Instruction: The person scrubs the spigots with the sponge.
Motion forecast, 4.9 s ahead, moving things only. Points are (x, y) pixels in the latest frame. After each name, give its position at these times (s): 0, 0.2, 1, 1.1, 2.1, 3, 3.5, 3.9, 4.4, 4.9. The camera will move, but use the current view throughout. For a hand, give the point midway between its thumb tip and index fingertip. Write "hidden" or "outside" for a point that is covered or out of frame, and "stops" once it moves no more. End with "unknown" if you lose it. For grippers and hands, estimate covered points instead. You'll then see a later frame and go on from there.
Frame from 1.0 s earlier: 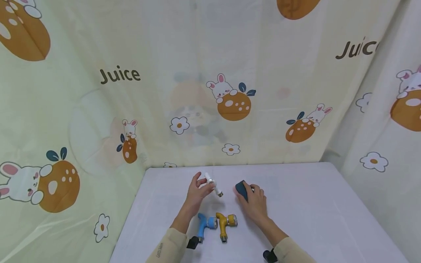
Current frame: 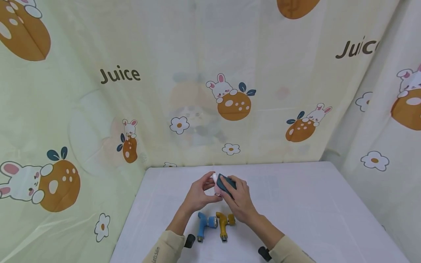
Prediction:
left hand: (226, 182) (228, 183) (231, 183) (231, 183) (222, 179) (228, 183) (226, 183) (223, 179) (221, 177) (219, 177)
right hand: (228, 183) (230, 179) (234, 174) (234, 175) (228, 185) (231, 178) (230, 177) (231, 177) (231, 181) (234, 185)

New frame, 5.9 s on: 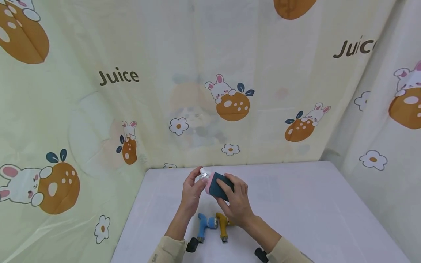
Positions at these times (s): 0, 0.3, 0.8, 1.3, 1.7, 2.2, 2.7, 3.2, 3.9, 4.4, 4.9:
white spigot: (205, 177) (206, 181) (209, 188) (210, 190) (211, 190) (213, 191) (214, 188) (207, 181) (209, 189) (212, 195) (208, 185)
pink and dark green sponge: (219, 186) (220, 185) (222, 186) (222, 185) (226, 183) (231, 179) (236, 175) (220, 186) (222, 185) (226, 182) (226, 184)
left hand: (212, 171) (216, 178) (219, 185) (220, 188) (220, 189) (222, 190) (222, 185) (218, 180) (217, 188) (220, 191) (214, 180)
right hand: (225, 187) (224, 186) (227, 188) (228, 187) (232, 185) (237, 179) (241, 174) (226, 185) (226, 187) (232, 183) (231, 183)

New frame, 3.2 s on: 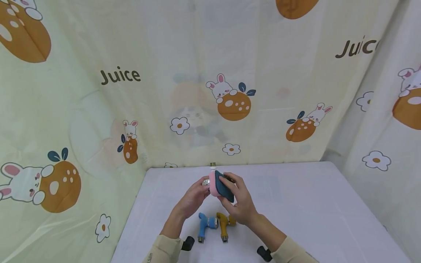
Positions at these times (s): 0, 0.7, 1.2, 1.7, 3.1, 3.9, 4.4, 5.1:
white spigot: (207, 181) (209, 189) (213, 195) (209, 185) (215, 189) (207, 179) (202, 181) (205, 191)
pink and dark green sponge: (221, 186) (223, 185) (227, 182) (227, 184) (225, 181) (234, 175) (218, 186) (217, 182)
left hand: (219, 180) (218, 187) (221, 191) (215, 179) (221, 186) (211, 176) (214, 177) (219, 189)
right hand: (227, 185) (227, 187) (233, 183) (231, 183) (231, 181) (239, 173) (225, 187) (224, 183)

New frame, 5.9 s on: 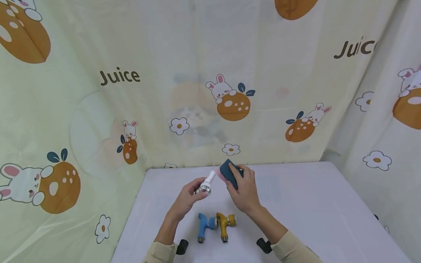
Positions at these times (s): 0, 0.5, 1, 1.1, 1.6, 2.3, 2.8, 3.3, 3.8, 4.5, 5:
white spigot: (207, 185) (202, 176) (201, 182) (202, 180) (213, 199) (216, 196) (203, 183) (208, 188) (210, 187) (212, 189) (202, 181)
pink and dark green sponge: (229, 173) (214, 187) (213, 188) (213, 188) (218, 181) (227, 174) (219, 187) (218, 186) (225, 184) (226, 188) (230, 184)
left hand: (215, 184) (211, 178) (214, 184) (214, 184) (220, 190) (222, 191) (213, 182) (217, 183) (218, 185) (219, 186) (208, 177)
right hand: (234, 172) (221, 188) (219, 188) (219, 188) (224, 182) (231, 173) (226, 188) (225, 185) (230, 183) (232, 186) (236, 182)

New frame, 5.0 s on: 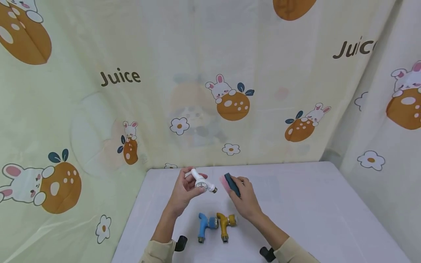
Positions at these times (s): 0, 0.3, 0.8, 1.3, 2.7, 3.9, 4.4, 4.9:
white spigot: (202, 181) (204, 185) (208, 190) (208, 190) (212, 187) (207, 191) (212, 189) (215, 190)
pink and dark green sponge: (230, 184) (225, 183) (219, 183) (223, 181) (232, 176) (223, 183) (227, 177) (229, 176)
left hand: (208, 177) (209, 176) (209, 173) (214, 175) (217, 178) (214, 175) (218, 178) (222, 182)
right hand: (236, 182) (229, 180) (224, 184) (226, 180) (237, 169) (227, 181) (232, 173) (234, 173)

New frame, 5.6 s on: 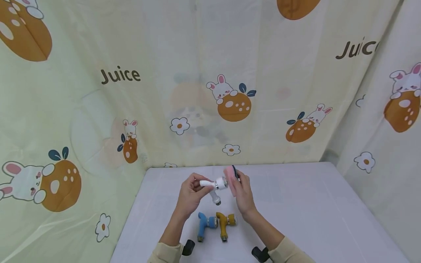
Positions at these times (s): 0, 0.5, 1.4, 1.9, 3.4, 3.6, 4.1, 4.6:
white spigot: (215, 186) (203, 175) (221, 192) (221, 193) (244, 220) (245, 221) stops
pink and dark green sponge: (232, 178) (222, 190) (217, 203) (224, 215) (255, 192) (256, 193) (263, 192) (264, 192)
left hand: (218, 183) (207, 175) (222, 187) (222, 189) (249, 212) (250, 212) stops
right hand: (239, 172) (227, 187) (227, 190) (229, 198) (263, 186) (265, 187) (270, 187) (271, 187)

